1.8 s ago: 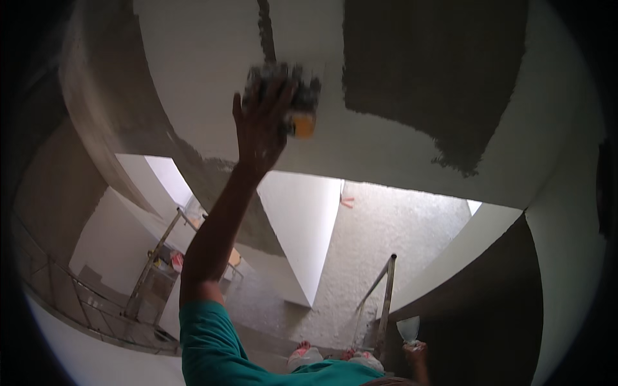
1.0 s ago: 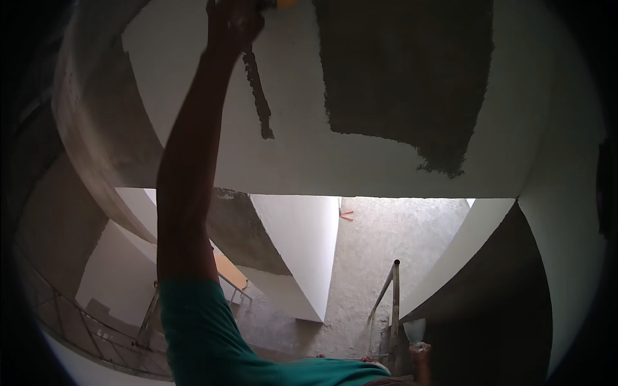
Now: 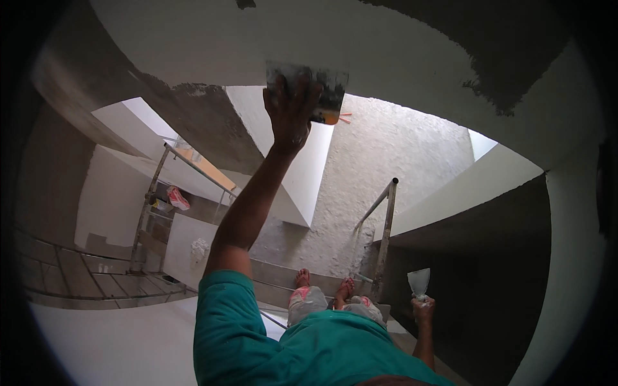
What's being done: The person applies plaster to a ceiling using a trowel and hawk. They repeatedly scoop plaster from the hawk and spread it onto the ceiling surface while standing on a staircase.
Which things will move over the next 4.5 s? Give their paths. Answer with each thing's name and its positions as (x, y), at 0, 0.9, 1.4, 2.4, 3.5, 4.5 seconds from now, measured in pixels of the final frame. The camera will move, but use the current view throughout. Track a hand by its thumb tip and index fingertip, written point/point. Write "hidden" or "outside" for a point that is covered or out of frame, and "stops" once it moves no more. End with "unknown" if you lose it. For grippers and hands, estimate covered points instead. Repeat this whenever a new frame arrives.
wide plastering blade with orange grip: (307, 93) (295, 7) outside (307, 39) hidden outside
small metal putty knife: (419, 286) (406, 274) (410, 272) (413, 277) (405, 278) (410, 264)
right hand: (414, 300)/(416, 304) (399, 291)/(401, 289) (403, 288)/(403, 285) (407, 294)/(408, 295) (401, 294)/(402, 294) (405, 283)/(405, 280)

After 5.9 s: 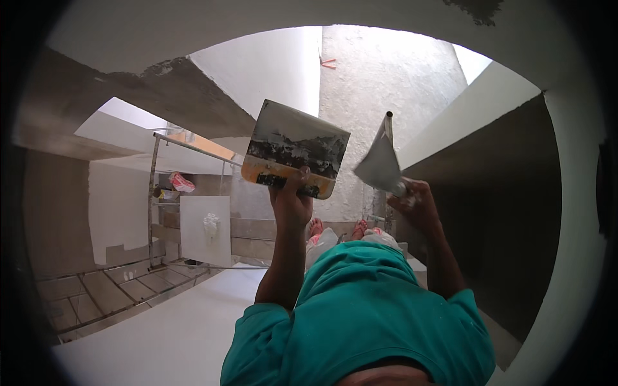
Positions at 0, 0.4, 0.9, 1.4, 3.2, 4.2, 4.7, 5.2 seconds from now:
wide plastering blade with orange grip: (295, 150) (320, 178) (285, 178) hidden hidden hidden hidden hidden
small metal putty knife: (383, 169) (355, 157) (371, 168) (381, 175) (408, 202) (409, 192) stops
left hand: (305, 171)/(281, 149) (312, 195)/(319, 163) (277, 197)/(274, 172) unknown
right hand: (389, 201)/(394, 193) (367, 182)/(374, 173) (328, 158)/(322, 127) (380, 195)/(385, 193) (397, 219)/(403, 220) (400, 211)/(402, 208) (402, 212)/(404, 215) (400, 215)/(403, 217)

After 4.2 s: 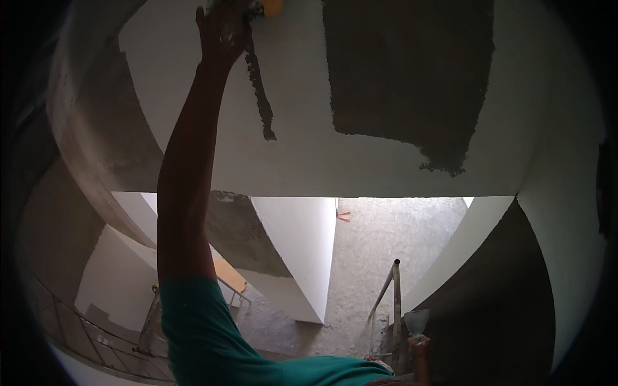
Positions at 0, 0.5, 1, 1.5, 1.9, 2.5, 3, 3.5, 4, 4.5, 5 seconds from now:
wide plastering blade with orange grip: (257, 5) (277, 7) (289, 61) (293, 110) (297, 146) (302, 192) (298, 150) (312, 190) (323, 217) (297, 205) (425, 276)
small metal putty knife: (417, 324) (420, 328) (418, 328) (416, 328) (418, 330) (431, 336) (404, 356) (397, 365) (401, 350) (405, 331) (458, 296)
left hand: (235, 19)/outside (254, 18)/outside (280, 85)/(293, 49) (270, 1)/outside outside (301, 207)/(309, 184) (291, 164)/(305, 137) (285, 76)/(306, 50) (321, 228)/(331, 211) (308, 232)/(300, 218) (351, 262)/(348, 252)
right hand: (408, 341)/(410, 338) (410, 341)/(412, 343) (409, 344)/(412, 346) (414, 343)/(413, 344) (411, 346)/(414, 348) (428, 351)/(430, 352) (398, 369)/(403, 368) (395, 382)/(396, 379) (393, 383)/(395, 381) (389, 347)/(390, 345) (418, 318)/(428, 304)

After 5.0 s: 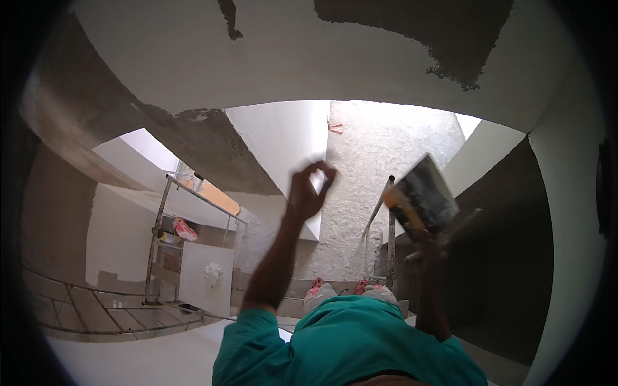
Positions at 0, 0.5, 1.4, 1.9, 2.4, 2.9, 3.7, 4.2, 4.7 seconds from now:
wide plastering blade with orange grip: (421, 199) (456, 231) (456, 228) (450, 217) (454, 222) (458, 227) (460, 228) (464, 231) (460, 224)
small metal putty knife: (458, 227) (480, 261) (481, 255) (479, 239) (484, 240) (488, 245) (489, 246) (490, 254) (488, 244)
left hand: (335, 180)/(331, 167) (311, 81)/(297, 45) (357, 129)/(353, 131) (330, 292)/(330, 293) (342, 84)/(307, 60) (337, 76)/(304, 52) (337, 81)/(313, 55) (373, 146)/(366, 135) (334, 284)/(329, 284)
right hand: (414, 247)/(424, 231) (453, 261)/(465, 255) (457, 257)/(466, 252) (455, 247)/(465, 240) (458, 248)/(465, 240) (462, 253)/(470, 248) (462, 255)/(472, 250) (466, 259)/(473, 256) (464, 252)/(472, 249)

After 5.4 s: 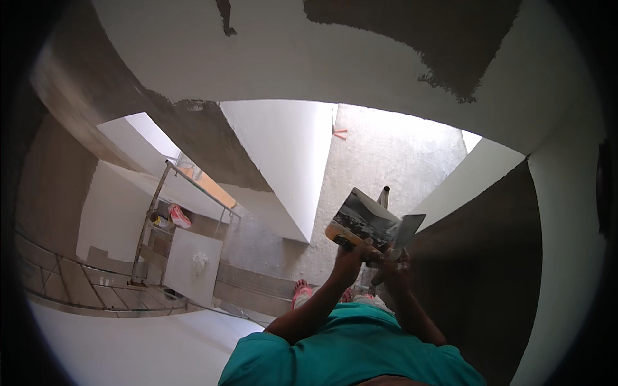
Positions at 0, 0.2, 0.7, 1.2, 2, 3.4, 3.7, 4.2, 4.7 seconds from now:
wide plastering blade with orange grip: (363, 226) (293, 163) hidden hidden (247, 10) hidden (268, 58) (272, 176) (293, 240)
small metal putty knife: (406, 234) (404, 237) (413, 266) (418, 275) (391, 292) (387, 286) (388, 288) (387, 270) (339, 239)
left hand: (368, 244)/(364, 231) (307, 201)/(304, 181) outside (251, 18)/outside (233, 24)/outside outside (248, 49)/(257, 20) (281, 197)/(272, 178) (299, 264)/(300, 255)
right hand: (381, 256)/(386, 248) (377, 257)/(380, 249) (385, 275)/(393, 279) (392, 279)/(399, 283) (380, 305)/(385, 306) (377, 298)/(381, 300) (379, 301)/(383, 302) (378, 287)/(381, 288) (346, 264)/(353, 257)

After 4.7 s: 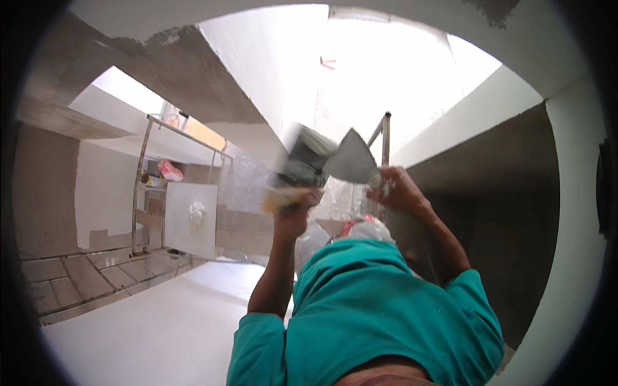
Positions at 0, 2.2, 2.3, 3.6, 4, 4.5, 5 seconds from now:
wide plastering blade with orange grip: (301, 170) (267, 151) (262, 153) (247, 146) hidden hidden hidden
small metal putty knife: (355, 164) (348, 162) (335, 154) (343, 172) (367, 187) (384, 194) (388, 192)
left hand: (311, 198)/(311, 188) (273, 171)/(256, 153) (271, 174)/(256, 156) (235, 184)/(235, 172) unknown
right hand: (366, 194)/(374, 185) (350, 193)/(358, 188) (342, 187)/(348, 185) (334, 195)/(341, 191) (357, 208)/(363, 210) (375, 213)/(379, 216) (380, 209)/(384, 211)

